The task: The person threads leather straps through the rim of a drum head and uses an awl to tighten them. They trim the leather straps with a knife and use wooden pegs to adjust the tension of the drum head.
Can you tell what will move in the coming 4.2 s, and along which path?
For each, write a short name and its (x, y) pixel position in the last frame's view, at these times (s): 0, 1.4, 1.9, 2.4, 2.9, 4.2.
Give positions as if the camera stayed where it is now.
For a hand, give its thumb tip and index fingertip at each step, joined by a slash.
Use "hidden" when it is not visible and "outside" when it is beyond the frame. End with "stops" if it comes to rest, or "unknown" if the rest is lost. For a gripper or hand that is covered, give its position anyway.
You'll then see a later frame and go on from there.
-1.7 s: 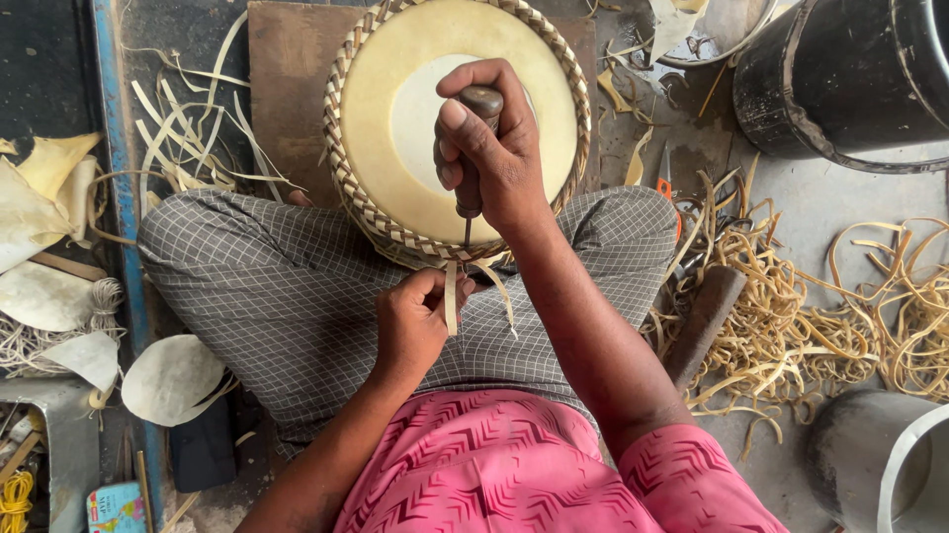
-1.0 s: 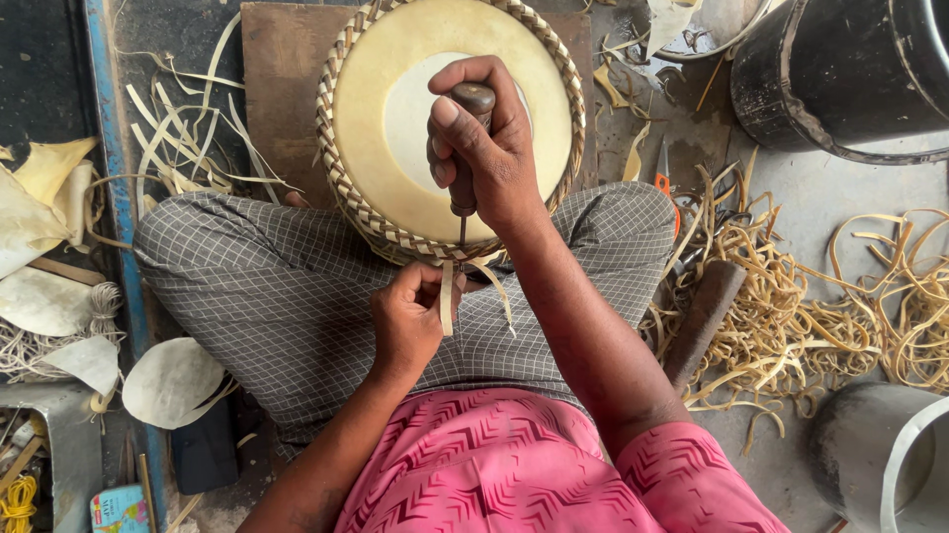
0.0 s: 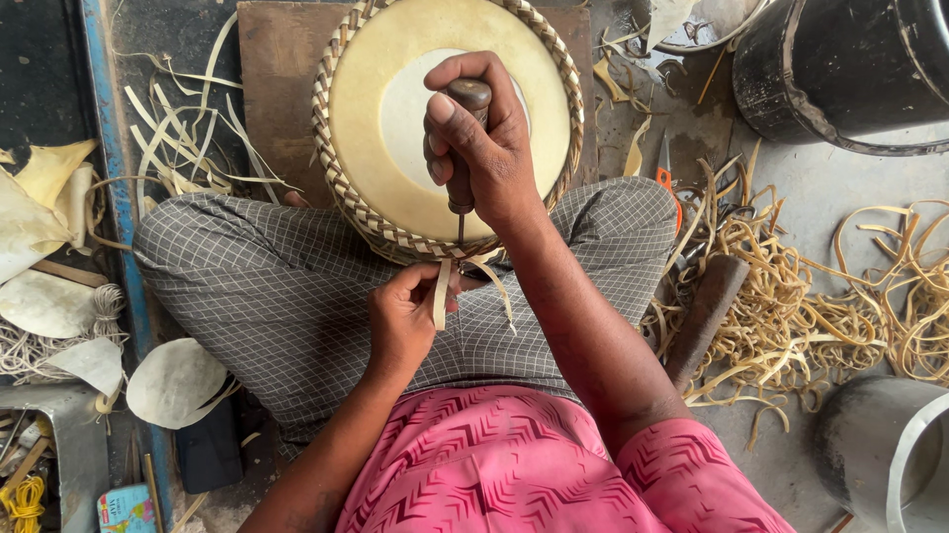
awl with brown wooden handle: (463, 166) (578, 108) (495, 351) (492, 348) (492, 348) (623, 154)
drum with braided leather rim: (448, 120) (444, 144) (445, 123) (448, 123) (449, 125) (443, 120)
thin pale leather strap: (440, 295) hidden hidden (497, 202) (517, 224) (501, 179)
left hand: (452, 278)/(455, 274) (455, 265)/(447, 264) (452, 248)/(456, 234) (462, 262)/(454, 242) (463, 257)/(444, 249) (470, 262)/(454, 234)
right hand: (441, 103)/(437, 83) (623, 40)/(592, 48) (488, 347)/(480, 319) (496, 234)/(501, 215) (515, 181)/(503, 186) (699, 111)/(680, 77)

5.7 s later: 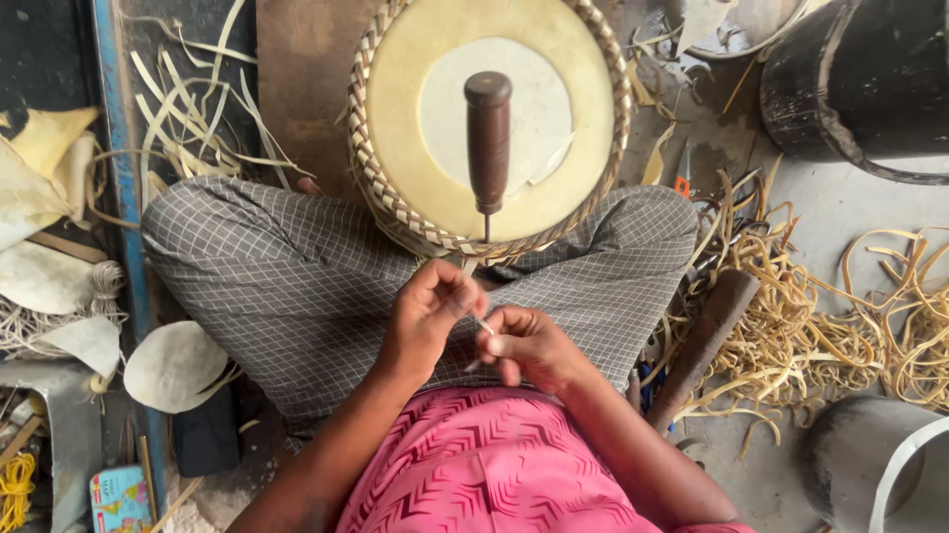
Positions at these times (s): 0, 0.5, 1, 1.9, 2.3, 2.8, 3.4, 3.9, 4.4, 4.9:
awl with brown wooden handle: (488, 152) (488, 152) (488, 152) (480, 160) (479, 157) (499, 159) (572, 92) (520, 364) (533, 353) (533, 353)
thin pale leather strap: (477, 317) (467, 297) (480, 304) (476, 296) (478, 295) (481, 292) (495, 274) (553, 173) (553, 173) (556, 197)
left hand: (475, 289)/(474, 293) (492, 311)/(494, 288) (492, 316)/(505, 302) (476, 275)/(476, 272) (487, 277)/(487, 276) (480, 271)/(477, 265) (493, 257)/(486, 255) (488, 248)/(494, 233) (499, 263)/(491, 237) (506, 259)/(492, 242)
right hand: (490, 337)/(486, 340) (503, 317)/(498, 302) (509, 314)/(515, 283) (454, 141)/(466, 71) (453, 134)/(466, 66) (492, 123)/(499, 64) (619, 35)/(588, 23) (514, 356)/(498, 324) (542, 235)/(549, 223) (604, 160)/(589, 166)

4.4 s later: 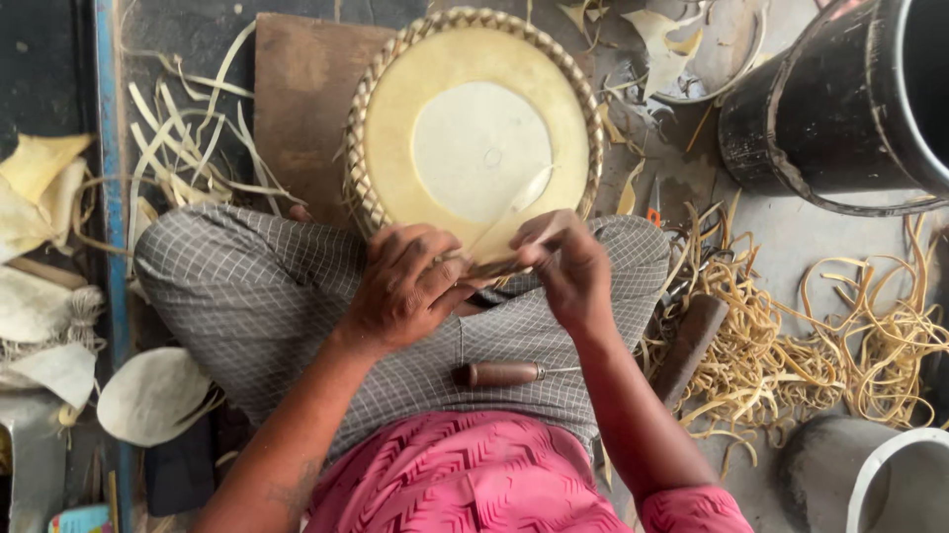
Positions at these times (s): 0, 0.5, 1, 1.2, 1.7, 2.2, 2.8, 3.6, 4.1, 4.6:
awl with brown wooden handle: (509, 375) (509, 375) (514, 368) (592, 284) (559, 231) (573, 280) (533, 333) (515, 369) stops
drum with braided leather rim: (474, 148) (460, 151) (455, 148) (448, 149) (445, 142) (441, 136) (441, 131) (449, 148) stops
thin pale leather strap: (507, 210) (507, 210) (507, 210) (507, 210) (507, 210) (507, 210) (507, 210) (498, 208) (543, 292) (511, 268)
thin pale leather strap: (522, 204) (525, 224) (512, 201) stops
left hand: (474, 287)/(465, 262) (480, 283)/(466, 268) (476, 291)/(469, 262) (471, 292)/(464, 264) (471, 290)/(463, 263) (469, 284)/(467, 262) (479, 279)/(472, 261) (506, 245)/(499, 241) (513, 293)/(521, 277) (535, 310)/(518, 297)
right hand: (513, 259)/(519, 249) (569, 190)/(556, 196) (503, 390)/(489, 359) (567, 318)/(579, 275) (614, 255)/(678, 230) (594, 328)/(594, 291) (541, 363)/(542, 317) (562, 323)/(541, 305) (562, 312)/(549, 304) (541, 306)/(530, 278)

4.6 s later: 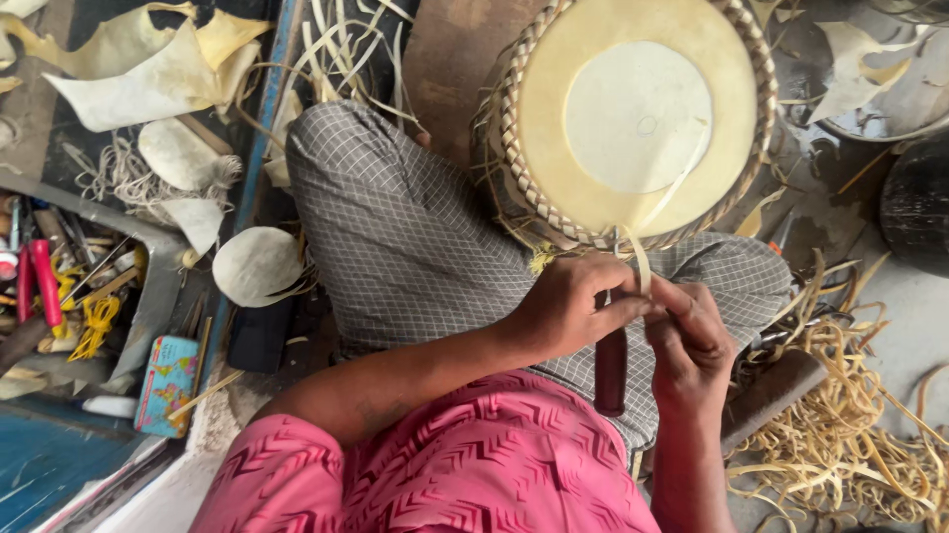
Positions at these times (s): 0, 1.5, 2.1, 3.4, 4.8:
awl with brown wooden handle: (609, 355) (597, 360) (589, 355) (637, 365) (623, 377)
drum with braided leather rim: (635, 116) (646, 137) (645, 136) (649, 135) (645, 127)
thin pale leather strap: (639, 264) (604, 253) (602, 249) (605, 261) (605, 278)
left hand: (651, 312)/(637, 294) (598, 244)/(592, 243) (601, 242)/(598, 237) (607, 256)/(602, 248) (586, 277)/(604, 248)
right hand: (652, 312)/(654, 280) (573, 362)/(585, 312) (562, 356)/(581, 310) (616, 376)/(620, 332) (625, 303)/(601, 296)

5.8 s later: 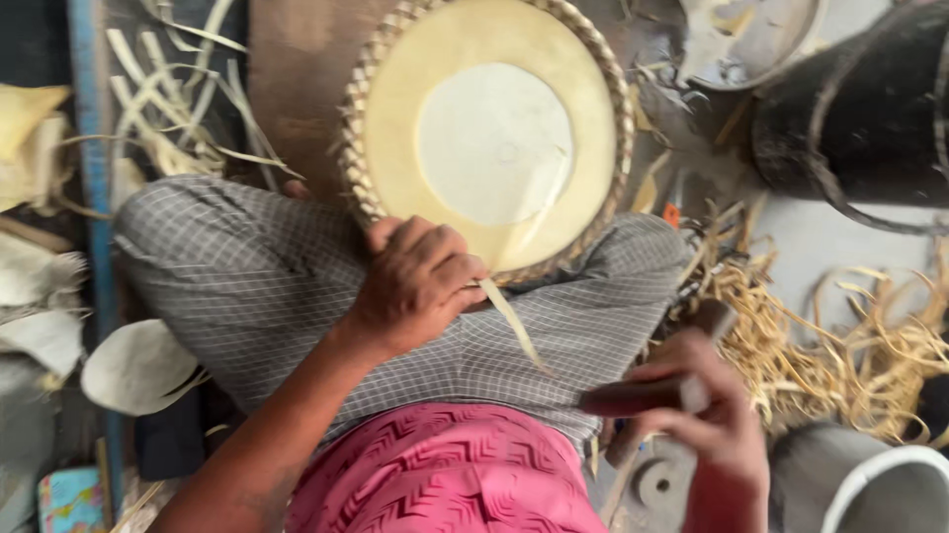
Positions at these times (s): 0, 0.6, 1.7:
awl with brown wooden handle: (638, 397) (610, 246) (515, 359)
drum with braided leather rim: (488, 141) (467, 133) (480, 134)
thin pale leather strap: (513, 321) (499, 307) (518, 315)
left hand: (483, 298)/(480, 278) (484, 280)/(471, 263) (498, 280)/(485, 254)
right hand: (643, 415)/(640, 371) (678, 282)/(706, 219) (530, 363)/(510, 320)

